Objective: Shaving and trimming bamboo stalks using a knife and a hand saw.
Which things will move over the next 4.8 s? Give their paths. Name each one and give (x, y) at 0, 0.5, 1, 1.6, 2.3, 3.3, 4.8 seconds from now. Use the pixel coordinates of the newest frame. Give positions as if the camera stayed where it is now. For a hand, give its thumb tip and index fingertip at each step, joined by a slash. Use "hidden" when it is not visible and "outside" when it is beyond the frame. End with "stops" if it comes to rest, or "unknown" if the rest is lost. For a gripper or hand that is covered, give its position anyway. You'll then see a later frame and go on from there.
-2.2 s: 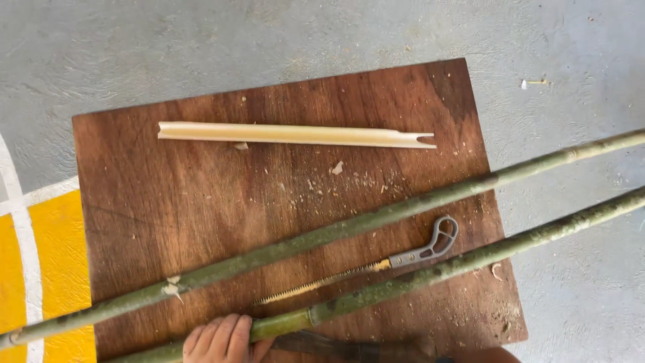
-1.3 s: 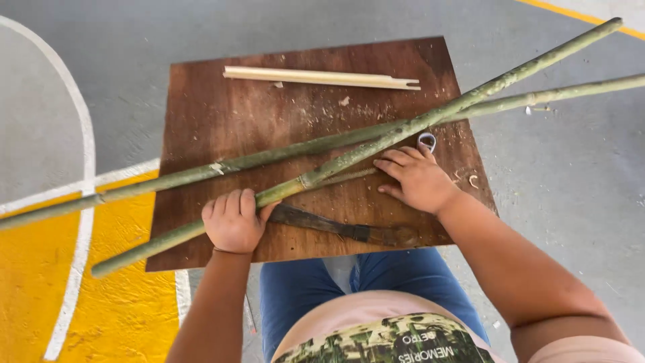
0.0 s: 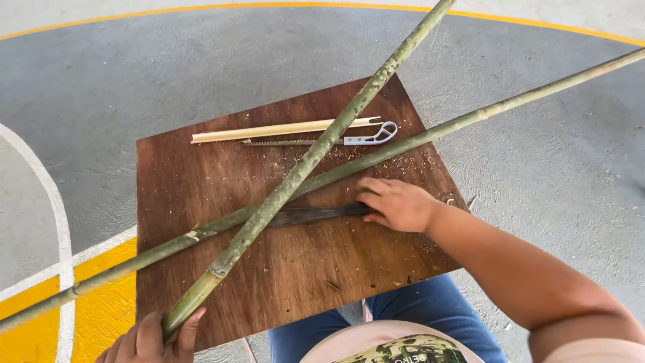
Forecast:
shorter mottled bamboo stalk: (302, 169) (299, 175) (351, 186) (371, 210) (386, 233) (386, 233) (409, 235)
dark machete knife: (338, 212) (283, 202) (472, 249) (473, 186) (437, 251) (436, 262) (519, 221)
longer green bamboo stalk: (333, 175) (318, 162) (334, 164) stops
left hand: (196, 313)/(158, 323) (198, 334)/(163, 351) (241, 309)/(204, 314) (299, 255)/(275, 231) (305, 222)/(299, 230) (317, 218)/(281, 187) (354, 264)/(345, 240)
right hand: (366, 221)/(362, 199) (310, 210)/(298, 177) (513, 277)/(516, 258) (482, 251)/(474, 224) (464, 294)/(463, 259) (466, 299)/(466, 268) (520, 244)/(527, 240)

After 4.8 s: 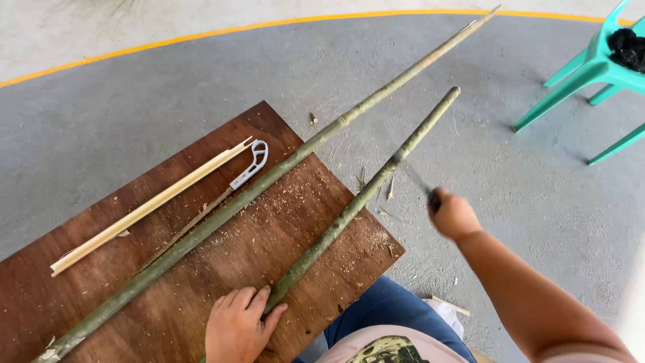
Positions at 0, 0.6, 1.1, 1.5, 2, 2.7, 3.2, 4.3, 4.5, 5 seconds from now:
shorter mottled bamboo stalk: (307, 260) (280, 260) (287, 255) (293, 251) (294, 256) (291, 261) (294, 261) (294, 260) (292, 256) (291, 248)
dark machete knife: (420, 184) (455, 166) (390, 206) (379, 203) (376, 207) (401, 169) (375, 198) (380, 190) (400, 140) (356, 178)
left hand: (281, 305)/(265, 284) (241, 313)/(228, 300) unknown
right hand: (430, 203)/(435, 196) (450, 199)/(455, 193) (406, 219)/(417, 219) (398, 225)/(409, 224) (407, 224)/(411, 221) (416, 198)/(415, 192) (408, 212)/(407, 205) (406, 200)/(406, 194) (411, 186)/(413, 180) (389, 196)/(388, 193)

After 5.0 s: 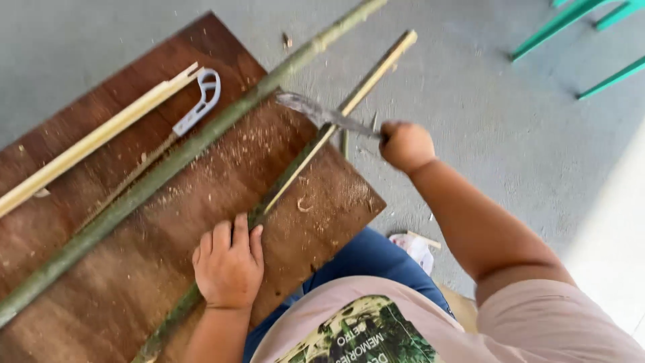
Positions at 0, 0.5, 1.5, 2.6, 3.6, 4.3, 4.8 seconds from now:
shorter mottled bamboo stalk: (266, 206) (266, 215) (262, 223) (260, 230) (261, 234) (280, 226) (303, 206)
dark machete knife: (348, 123) (381, 128) (343, 132) (397, 98) (450, 122) (415, 156) (361, 173)
left hand: (259, 235)/(243, 222) (259, 234)/(242, 222) (259, 239)/(240, 230) (255, 247)/(237, 237) (257, 244)/(239, 232) (271, 248)/(259, 227) (312, 216)/(291, 208)
right hand: (383, 146)/(383, 142) (391, 134)/(393, 130) (377, 145)/(377, 140) (390, 139)/(391, 136) (435, 156)/(441, 154) (418, 176)/(428, 178) (395, 189)/(407, 190)

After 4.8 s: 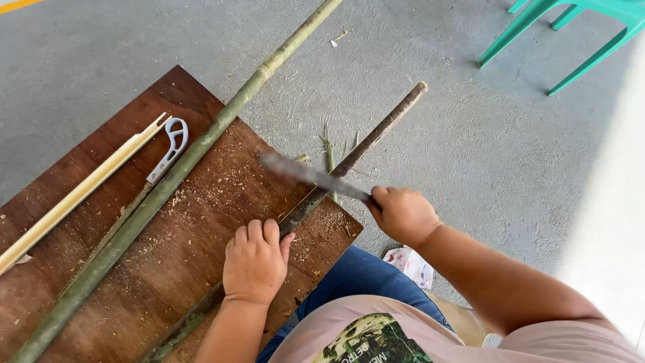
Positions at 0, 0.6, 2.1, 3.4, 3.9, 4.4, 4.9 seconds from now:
shorter mottled bamboo stalk: (282, 228) (278, 228) (273, 232) (274, 241) (273, 243) (275, 244) (277, 237)
dark machete knife: (338, 186) (402, 100) (407, 96) (375, 141) (392, 114) (397, 125) (358, 154)
right hand: (372, 196)/(385, 195) (414, 140)/(418, 144) (427, 139)/(427, 132) (415, 158)/(417, 151) (409, 152)/(409, 144) (408, 158)/(408, 148) (399, 171)/(399, 161)

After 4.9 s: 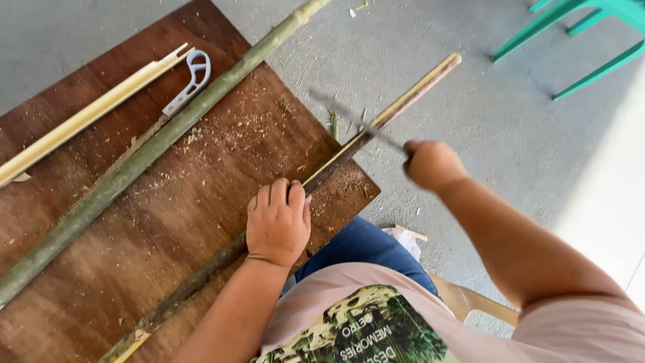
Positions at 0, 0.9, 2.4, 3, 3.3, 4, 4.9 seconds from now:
dark machete knife: (378, 133) (436, 98) (410, 126) (429, 88) (449, 82) (383, 144) (424, 111)
right hand: (417, 157)/(417, 147) (423, 140)/(425, 134) (418, 155)/(420, 147) (429, 130)/(430, 124) (444, 122)/(445, 115) (406, 159)/(409, 162) (415, 143)/(428, 137)

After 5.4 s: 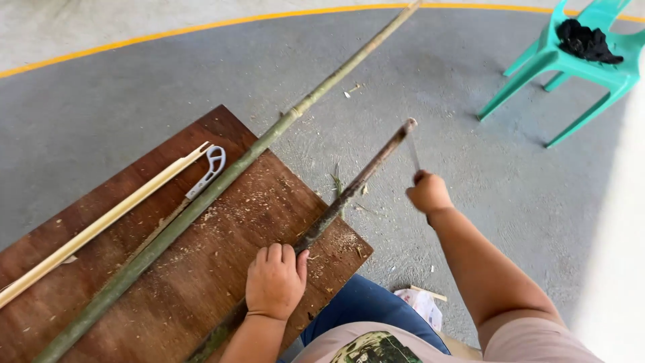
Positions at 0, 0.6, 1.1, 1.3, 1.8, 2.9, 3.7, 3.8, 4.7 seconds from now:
dark machete knife: (414, 158) (391, 172) (415, 144) (404, 153) (405, 167) (387, 183) (402, 166) (401, 160) (366, 209)
right hand: (411, 193)/(416, 186) (398, 199)/(400, 193) (410, 186)/(413, 180) (416, 191)/(421, 187) (398, 203)/(399, 202) (390, 206)/(391, 204) (387, 200)/(391, 199) (390, 197)/(395, 197) (366, 222)/(373, 223)

